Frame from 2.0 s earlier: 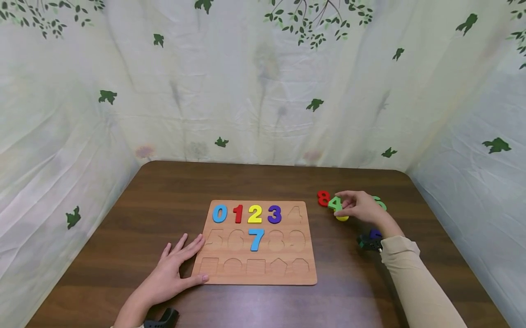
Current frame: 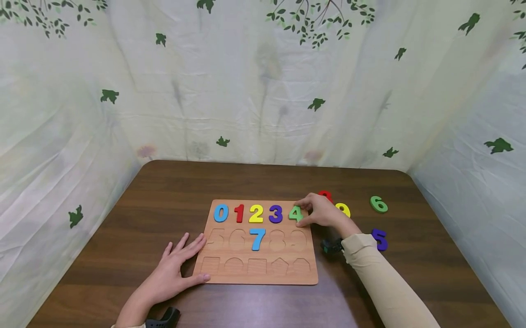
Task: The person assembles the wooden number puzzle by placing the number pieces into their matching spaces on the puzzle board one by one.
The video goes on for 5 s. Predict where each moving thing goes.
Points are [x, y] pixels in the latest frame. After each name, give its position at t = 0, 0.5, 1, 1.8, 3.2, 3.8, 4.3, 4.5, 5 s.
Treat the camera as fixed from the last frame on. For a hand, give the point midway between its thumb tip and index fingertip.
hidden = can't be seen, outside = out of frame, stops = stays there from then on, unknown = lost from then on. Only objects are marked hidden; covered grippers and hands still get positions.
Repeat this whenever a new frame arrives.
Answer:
right hand: [287, 214] [287, 214] [288, 214] [292, 214] [366, 231] [373, 238] stops

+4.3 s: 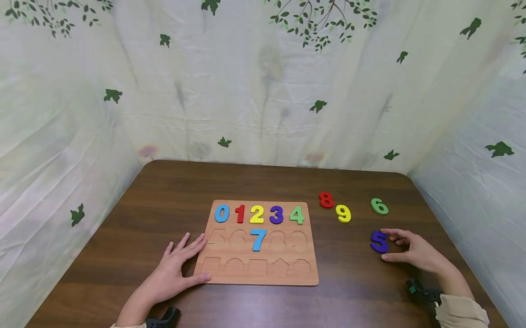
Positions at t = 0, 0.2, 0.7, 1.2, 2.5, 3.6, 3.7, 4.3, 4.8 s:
purple number 5 piece: [379, 241] [379, 241] [379, 241] [380, 241] [380, 241] [332, 221] [326, 220] [286, 216] [261, 217]
right hand: [373, 243] [373, 243] [373, 243] [372, 243] [372, 243] [325, 223] [319, 222] [281, 217] [255, 218]

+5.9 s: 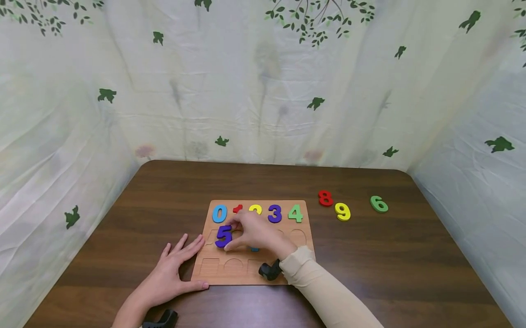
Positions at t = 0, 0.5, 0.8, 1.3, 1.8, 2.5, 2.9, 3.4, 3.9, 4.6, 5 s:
purple number 5 piece: [224, 237] [218, 240] [216, 242] [210, 248] [210, 247] [210, 245] [215, 240] stops
right hand: [218, 239] [211, 240] [209, 242] [210, 244] [204, 247] [202, 249] [206, 242] stops

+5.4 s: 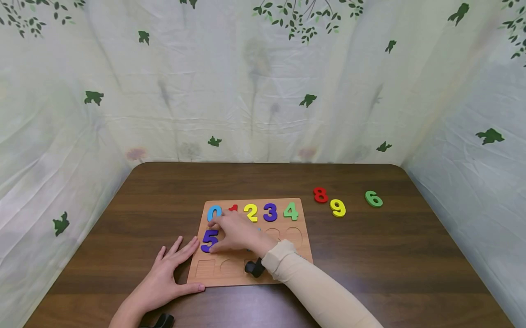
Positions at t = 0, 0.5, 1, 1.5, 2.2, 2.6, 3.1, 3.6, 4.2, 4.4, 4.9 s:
right hand: [201, 238] [237, 210] [292, 188] [337, 185] [368, 198] [366, 199] [365, 200] [363, 200] [362, 201] [362, 202] [356, 200]

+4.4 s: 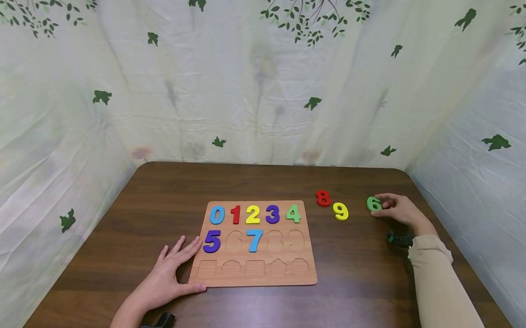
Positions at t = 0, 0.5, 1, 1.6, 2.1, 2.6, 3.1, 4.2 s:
green number 6 piece: [374, 204] [369, 203] [355, 198] [335, 196] [315, 197] [300, 199] [284, 203] [250, 221]
right hand: [365, 205] [360, 203] [346, 199] [326, 197] [306, 199] [293, 200] [276, 205] [242, 224]

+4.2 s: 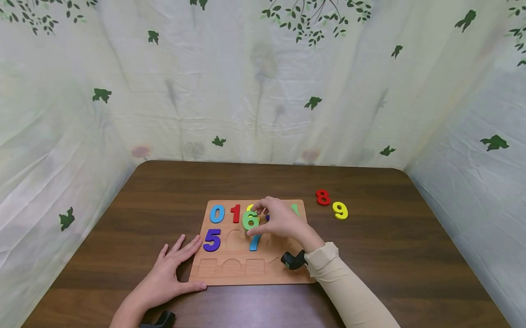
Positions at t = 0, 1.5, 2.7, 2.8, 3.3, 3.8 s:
green number 6 piece: [251, 220] [234, 240] stops
right hand: [242, 223] [226, 243] [225, 241] [225, 241] [224, 243] [228, 235]

